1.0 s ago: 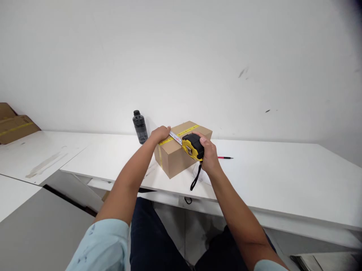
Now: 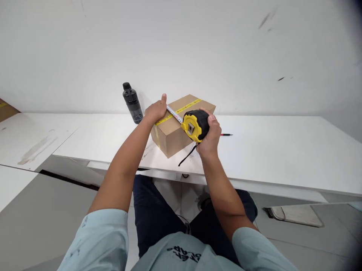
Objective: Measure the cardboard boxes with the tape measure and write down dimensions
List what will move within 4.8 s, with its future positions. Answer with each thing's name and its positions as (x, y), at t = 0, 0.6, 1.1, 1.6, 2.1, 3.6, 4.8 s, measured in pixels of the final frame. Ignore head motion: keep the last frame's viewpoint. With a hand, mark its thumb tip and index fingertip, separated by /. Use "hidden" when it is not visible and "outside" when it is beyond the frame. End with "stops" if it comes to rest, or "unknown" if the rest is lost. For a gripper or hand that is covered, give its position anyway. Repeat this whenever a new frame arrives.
brown cardboard box with yellow tape: (180, 126) (178, 134) (179, 144) (188, 145) (187, 149) (190, 147) (186, 153)
yellow and black tape measure: hidden (215, 121) (224, 130) (215, 125) (208, 131) (264, 168) (257, 184)
left hand: (167, 97)/(165, 109) (170, 112)/(166, 118) (195, 117)/(192, 110) (188, 116)/(176, 111) (184, 118)/(183, 106) (186, 116)/(184, 103) (141, 140)/(148, 132)

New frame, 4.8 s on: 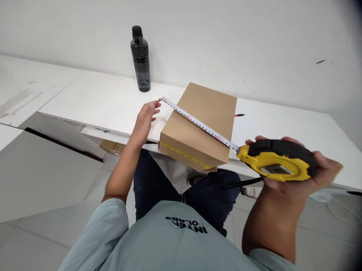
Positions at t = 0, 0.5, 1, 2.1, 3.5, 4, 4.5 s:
brown cardboard box with yellow tape: (199, 126) (205, 126) (204, 124) (209, 120) (168, 112) (175, 112) (170, 88)
yellow and black tape measure: (278, 160) (299, 171) (322, 182) (284, 154) (222, 125) (172, 104) (163, 78)
left hand: (152, 104)/(158, 98) (186, 138)/(175, 110) (182, 137)/(174, 114) (185, 137)/(175, 119) (176, 135)/(157, 117) (170, 132)/(169, 122) (199, 138)/(202, 122)

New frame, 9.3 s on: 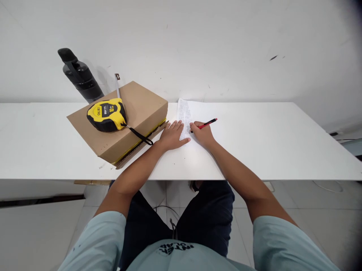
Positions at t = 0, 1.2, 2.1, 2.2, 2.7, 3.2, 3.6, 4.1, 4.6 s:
brown cardboard box with yellow tape: (119, 124) (119, 124) (119, 124) (119, 124) (119, 124) (119, 124) (119, 124) (119, 124) (122, 143)
yellow and black tape measure: (107, 114) (107, 114) (107, 114) (107, 114) (107, 114) (107, 114) (107, 114) (102, 116) (111, 128)
red and black pen: (204, 126) (204, 124) (204, 124) (204, 125) (206, 131) (197, 119) (198, 115) (197, 120) (209, 124)
left hand: (190, 139)/(184, 125) (190, 139)/(184, 125) (190, 139)/(184, 125) (190, 139)/(183, 125) (191, 142)/(183, 127) (187, 139)/(182, 127) (193, 143)/(202, 132) (115, 123)/(93, 104) (128, 136)/(99, 109)
right hand: (189, 124)/(196, 132) (190, 123)/(196, 132) (190, 124)/(196, 131) (191, 124)/(196, 131) (193, 123)/(193, 128) (207, 123)/(205, 121) (205, 119)/(200, 119) (203, 120)/(203, 114) (137, 143)/(131, 114)

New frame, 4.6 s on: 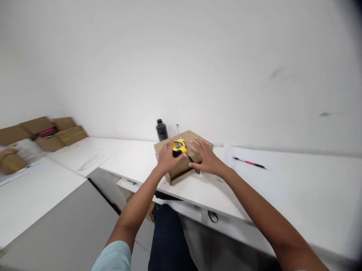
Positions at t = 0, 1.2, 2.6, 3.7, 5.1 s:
brown cardboard box with yellow tape: (183, 157) (206, 158) (209, 157) stops
yellow and black tape measure: (179, 148) hidden (227, 133) (254, 141) (244, 140)
left hand: (187, 154)/(175, 139) (197, 147)/(188, 147) (202, 144)/(197, 140) (206, 142)/(201, 139) (203, 142)/(200, 130)

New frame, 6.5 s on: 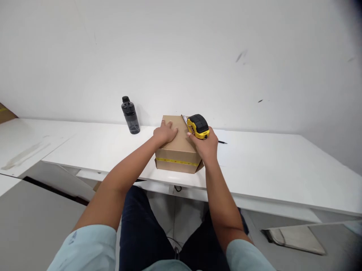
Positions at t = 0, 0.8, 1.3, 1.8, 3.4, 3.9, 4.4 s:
brown cardboard box with yellow tape: (178, 145) (176, 144) (176, 144) (176, 144) (176, 144) (171, 146) (149, 151)
yellow and black tape measure: (198, 126) (204, 147) (208, 163) (208, 162) (200, 160) (246, 167) (222, 155)
left hand: (178, 127)/(170, 122) (178, 129)/(171, 124) (180, 128)/(175, 120) (187, 132)/(192, 131) (185, 131)/(190, 122) (169, 128)/(171, 124) (117, 135)/(138, 140)

